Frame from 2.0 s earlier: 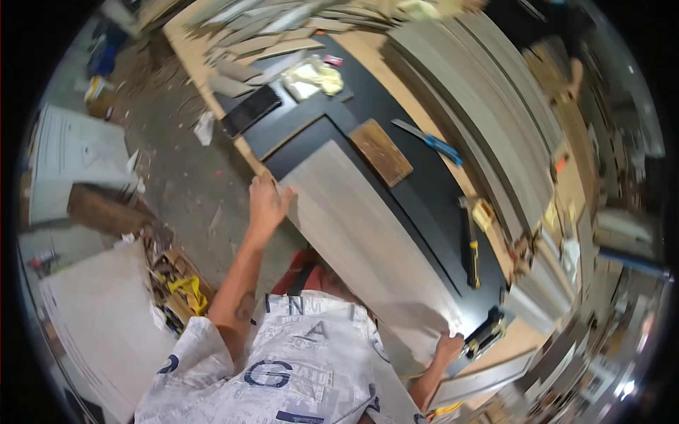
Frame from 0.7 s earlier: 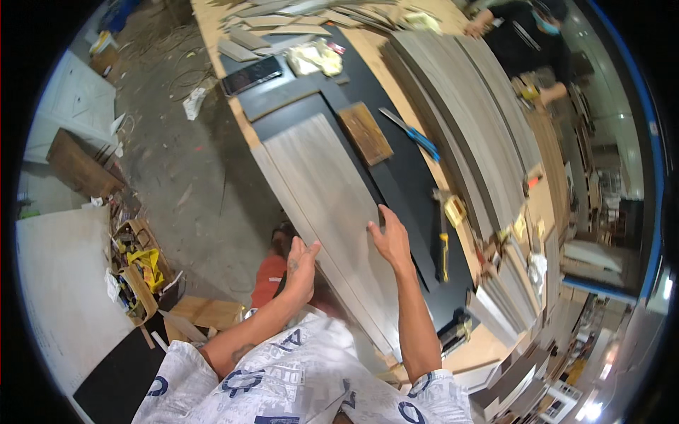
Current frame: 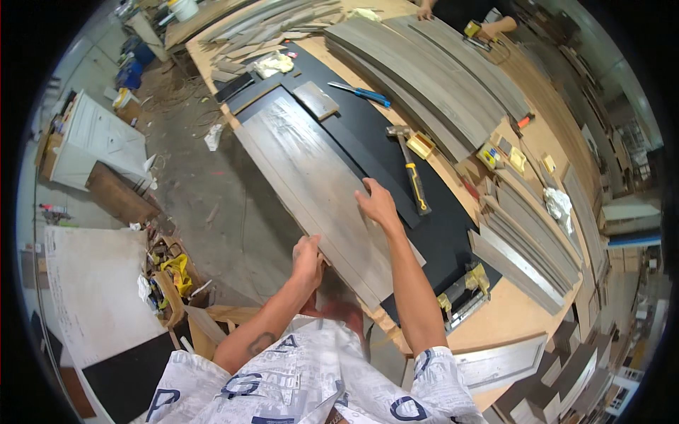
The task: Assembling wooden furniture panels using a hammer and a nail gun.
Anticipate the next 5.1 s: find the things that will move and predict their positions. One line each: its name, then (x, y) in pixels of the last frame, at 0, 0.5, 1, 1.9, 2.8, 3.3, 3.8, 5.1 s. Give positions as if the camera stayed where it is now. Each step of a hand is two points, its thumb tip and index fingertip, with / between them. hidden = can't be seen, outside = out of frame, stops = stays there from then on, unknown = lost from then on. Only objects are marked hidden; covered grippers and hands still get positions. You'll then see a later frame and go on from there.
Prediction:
grey wood-grain door panel: (324, 191) (321, 196) (327, 200) (332, 202) (337, 198) (329, 199) (326, 202) (326, 206)
yellow pneumatic nail gun: (465, 295) (465, 295) (465, 295) (465, 295) (465, 295) (465, 295) (444, 313) (384, 334)
left hand: (317, 235)/(318, 238) (356, 278)/(354, 284) (363, 292)/(366, 296) (371, 288)/(371, 289) (405, 263)/(417, 253) (406, 265)/(418, 254) (407, 266)/(417, 257) (410, 269)/(419, 260)
right hand: (359, 194)/(367, 180) (403, 241)/(411, 228) (417, 258)/(425, 248) (395, 278)/(418, 272) (368, 301)/(381, 306) (426, 278)/(445, 285) (443, 309)/(442, 315) (374, 329)/(379, 336)

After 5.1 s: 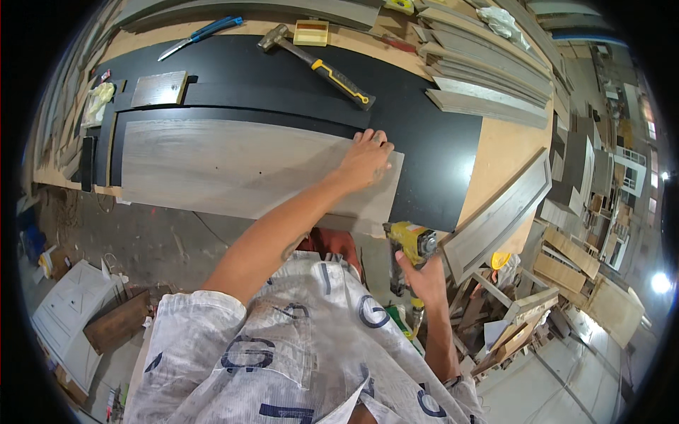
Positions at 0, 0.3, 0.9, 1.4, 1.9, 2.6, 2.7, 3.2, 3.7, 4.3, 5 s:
grey wood-grain door panel: (258, 173) (259, 171) (260, 170) (262, 170) (261, 173) (258, 172) (255, 171) (248, 171) (240, 169) (239, 168) (250, 172)
yellow pneumatic nail gun: (410, 250) (403, 258) (398, 256) (406, 252) (426, 192) (427, 179) (425, 178) (392, 191) (349, 167) (354, 162) (340, 256)
left hand: (388, 167)/(389, 150) (385, 165)/(386, 149) (386, 165)/(386, 150) (386, 165)/(388, 149) (379, 164)/(387, 152) (381, 161)/(387, 149) (379, 161)/(383, 147) (292, 139)/(289, 128) (293, 140)/(292, 130) (293, 139)/(292, 129) (296, 223)/(311, 198)
right hand: (399, 255)/(405, 252) (391, 263)/(398, 264) (389, 261)/(398, 261) (397, 256)/(404, 259) (417, 189)/(420, 199) (417, 176)/(421, 186) (415, 174)/(421, 187) (380, 193)/(387, 200) (333, 163)/(341, 171) (338, 158)/(346, 172) (330, 255)/(335, 263)

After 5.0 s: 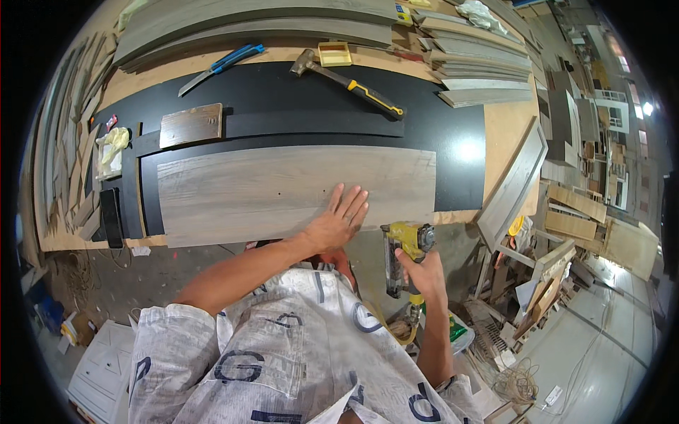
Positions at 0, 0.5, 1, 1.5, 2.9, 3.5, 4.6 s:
grey wood-grain door panel: (299, 193) (299, 193) (297, 193) (286, 190) (283, 185) (272, 185) (259, 187)
yellow pneumatic nail gun: (406, 249) (406, 250) (402, 248) (333, 251) (336, 167) (337, 159) (343, 165)
left hand: (354, 231)/(364, 205) (351, 231)/(363, 207) (327, 234)/(340, 207) (278, 240)/(286, 211) (300, 155)/(296, 144) (295, 162)/(296, 145) (223, 159)/(219, 151)
right hand: (399, 250)/(402, 257) (397, 252)/(401, 260) (390, 252)/(399, 251) (322, 264)/(336, 262) (324, 170)/(338, 185) (324, 160)/(337, 166) (329, 161)/(340, 170)

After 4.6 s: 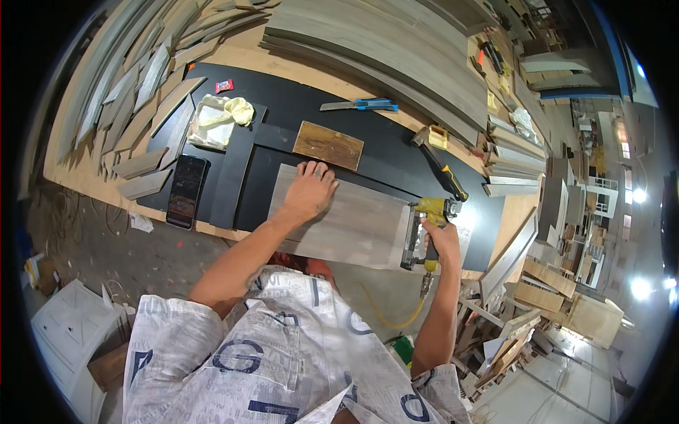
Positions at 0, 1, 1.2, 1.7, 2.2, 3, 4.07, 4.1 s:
grey wood-grain door panel: (361, 220) (347, 220) (348, 222) (361, 218) (363, 220) (340, 221) stops
yellow pneumatic nail gun: (430, 225) (371, 204) (372, 204) (367, 264) (358, 278) (305, 253) (301, 252) (301, 250)
left hand: (335, 185)/(329, 175) (316, 178)/(311, 173) (321, 187)/(318, 174) (320, 255)/(332, 230) (318, 252)/(330, 231) (274, 249)/(270, 222) (273, 248)/(265, 240) (273, 247)/(265, 241)
right hand: (422, 219)/(425, 227) (361, 202)/(367, 212) (363, 202)/(369, 211) (358, 266)/(366, 265) (346, 283)/(355, 281) (297, 272)/(313, 266) (295, 269)/(303, 259) (294, 269)/(303, 259)

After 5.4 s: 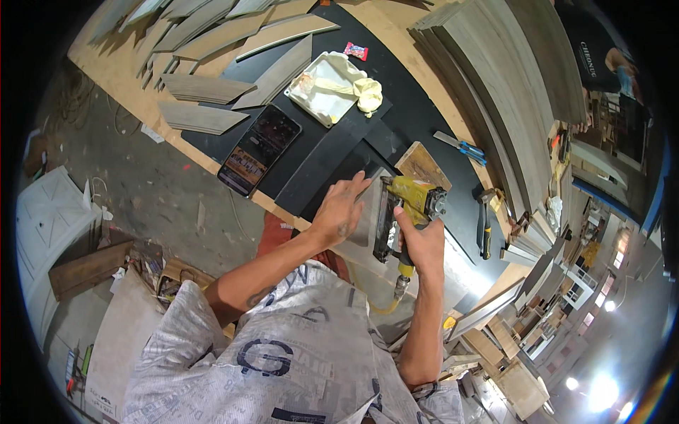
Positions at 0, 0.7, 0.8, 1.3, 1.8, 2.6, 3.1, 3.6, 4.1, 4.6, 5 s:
grey wood-grain door panel: (405, 249) (405, 252) (406, 254) (408, 251) (406, 247) (412, 243) (422, 254) (393, 229) (406, 246) (446, 276) (438, 282)
yellow pneumatic nail gun: (408, 210) (408, 211) (410, 212) (415, 211) (404, 226) (390, 240) (432, 274) (493, 294) stops
left hand: (361, 204)/(363, 173) (360, 206)/(364, 176) (360, 206)/(364, 176) (362, 204)/(364, 175) (339, 234)/(342, 214) (339, 232)/(341, 214) (348, 206)/(343, 177) (318, 184)/(307, 165) (297, 175)/(277, 176) (354, 179)/(328, 172) (324, 200)/(306, 180)
right hand: (398, 209)/(402, 223) (396, 216)/(401, 221) (397, 215)/(401, 220) (404, 209)/(409, 227) (394, 229)/(403, 226) (378, 241)/(389, 240) (410, 274)/(414, 257) (475, 288)/(482, 288) (441, 285)/(454, 286) (485, 302)/(482, 295) (480, 310)/(480, 306)

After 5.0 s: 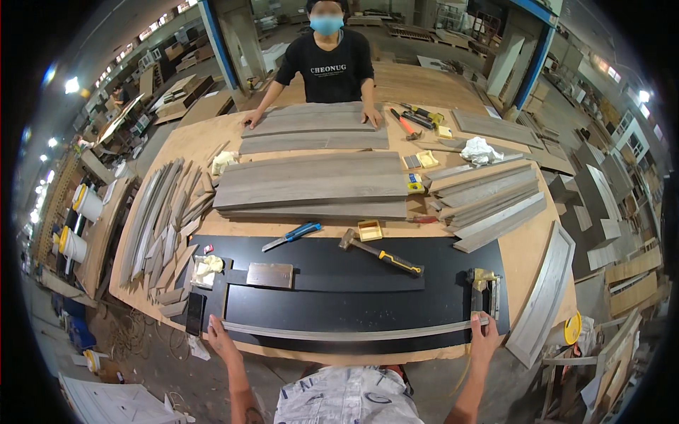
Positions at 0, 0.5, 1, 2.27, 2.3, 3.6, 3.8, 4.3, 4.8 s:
grey wood-grain door panel: (348, 334) (345, 314) (344, 324) (350, 329) (350, 327) (349, 326) (348, 328) stops
left hand: (213, 317)/(217, 318) (201, 319)/(210, 310) (221, 317)/(226, 310) (240, 318)/(242, 323) (239, 318)/(242, 322) (255, 339)/(245, 337) stops
right hand: (476, 317)/(480, 313) (479, 308)/(472, 305) (468, 319)/(472, 310) (468, 316)/(463, 315) (471, 314)/(466, 314) (445, 341)/(460, 339) stops

